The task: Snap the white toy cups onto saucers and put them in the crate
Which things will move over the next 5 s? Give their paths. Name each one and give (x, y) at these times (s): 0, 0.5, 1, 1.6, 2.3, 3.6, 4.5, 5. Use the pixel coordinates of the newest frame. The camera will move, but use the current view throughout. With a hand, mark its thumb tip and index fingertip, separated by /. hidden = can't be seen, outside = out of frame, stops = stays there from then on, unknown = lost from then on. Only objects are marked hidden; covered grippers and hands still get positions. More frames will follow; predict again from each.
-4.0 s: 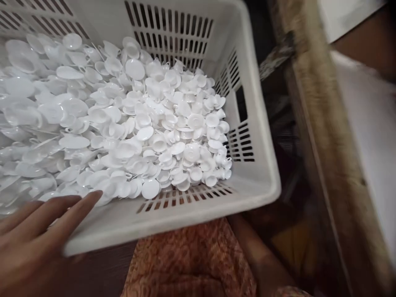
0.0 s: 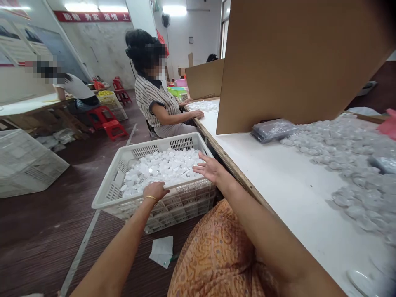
white toy cup: hidden hidden hidden hidden hidden (315, 203) (324, 211) (303, 197)
right hand: (198, 153)/(197, 155) (366, 214)/(352, 209) (386, 250)/(380, 236) (355, 243)/(358, 231) (376, 254)/(378, 245) (361, 243)/(355, 229) (352, 239)/(348, 236) (331, 236)/(333, 226)

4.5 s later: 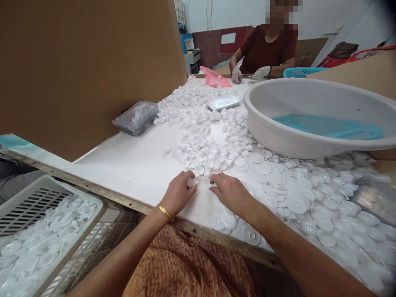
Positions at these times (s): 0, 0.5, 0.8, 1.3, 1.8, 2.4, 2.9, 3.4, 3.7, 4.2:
white toy cup: (192, 181) (175, 182) hidden hidden hidden hidden hidden hidden hidden hidden
white toy cup: (204, 185) (199, 189) (197, 192) (192, 194) stops
white toy cup: hidden hidden hidden (198, 169) (195, 180) (204, 184) (201, 190) (200, 194) stops
left hand: (194, 185)/(196, 179) (179, 187)/(177, 182) (179, 180)/(176, 176) (188, 173)/(192, 172) (188, 183)/(194, 179) (189, 179)/(194, 174) (195, 172)/(192, 181) (185, 166)/(186, 166) (177, 165)/(178, 163) (176, 166)/(179, 159)
right hand: (212, 188)/(211, 186) (205, 196)/(203, 187) (201, 199)/(194, 191) (211, 181)/(207, 173) (205, 185)/(202, 180) (208, 184)/(208, 186) (209, 188)/(210, 193) (211, 173)/(208, 169) (209, 177)/(211, 174) (210, 175)/(206, 168)

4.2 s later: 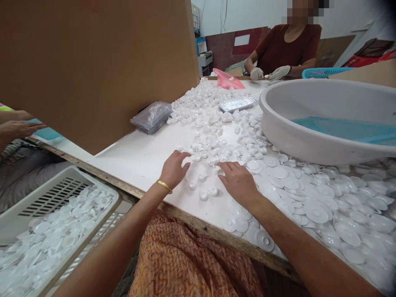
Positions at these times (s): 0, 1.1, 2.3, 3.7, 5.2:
left hand: (188, 164)/(191, 157) (214, 161)/(214, 156) (202, 164)/(195, 164) (208, 168)/(210, 162) (240, 203)/(239, 197)
right hand: (222, 175)/(218, 168) (219, 182)/(219, 172) (216, 185)/(212, 185) (220, 189)/(220, 182) (243, 172)/(240, 169)

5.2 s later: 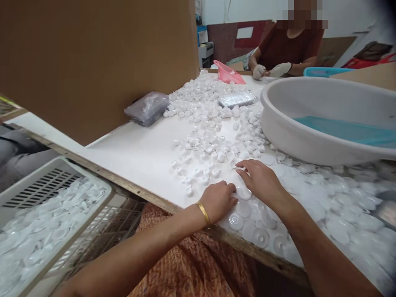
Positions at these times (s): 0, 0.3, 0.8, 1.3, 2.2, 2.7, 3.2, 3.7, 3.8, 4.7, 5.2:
white toy saucer: (241, 169) (220, 169) (193, 174) (169, 166) (158, 168) (154, 169) hidden hidden hidden hidden hidden
white toy saucer: hidden hidden hidden hidden hidden (233, 190) (216, 173) (164, 159) (164, 160) stops
white toy cup: hidden hidden hidden hidden hidden (176, 172) (175, 155) (161, 161) (163, 163) hidden hidden
left hand: (232, 198)/(231, 192) (204, 179)/(203, 176) (171, 161)/(168, 161) (169, 162)/(166, 161) (172, 147)/(174, 148) (153, 148)/(155, 153) (177, 155)/(178, 152) (160, 155)/(162, 162) (162, 156)/(162, 164) (168, 151)/(168, 153) (163, 148)/(163, 152)
right hand: (236, 168)/(233, 165) (227, 170)/(223, 167) (197, 190)/(188, 183) (175, 173)/(170, 168) (171, 172)/(166, 166) (236, 188)/(232, 181) (220, 171)/(223, 174) (168, 159)/(167, 160) (167, 161)/(166, 161) (170, 167)/(168, 169) (181, 162)/(177, 162)

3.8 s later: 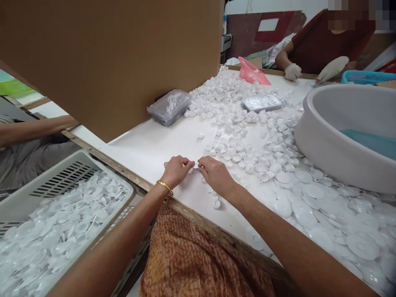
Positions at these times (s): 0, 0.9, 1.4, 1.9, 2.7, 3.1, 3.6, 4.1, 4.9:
white toy saucer: (196, 167) (194, 167) (193, 167) (189, 166) (182, 164) (182, 164) (182, 164) hidden hidden
white toy saucer: hidden hidden hidden (278, 219) (202, 177) (200, 178) (201, 179) (195, 177) (188, 175)
white toy cup: hidden hidden (208, 179) (209, 180) (191, 176) (193, 176) (196, 176) hidden hidden
left hand: (193, 162)/(192, 169) (197, 155)/(196, 157) (193, 153)/(190, 155) (208, 179)/(209, 172) (191, 179)/(194, 170) (195, 174)/(199, 175) (198, 176)/(199, 178) (205, 163)/(206, 152) (192, 154)/(189, 150)
right hand: (199, 168)/(198, 168) (201, 174)/(198, 175) (222, 175)/(214, 172) (276, 219)/(269, 213) (205, 172)/(205, 170) (202, 173)/(203, 172) (201, 175)/(203, 175) (205, 179)/(204, 173) (273, 193)/(270, 190)

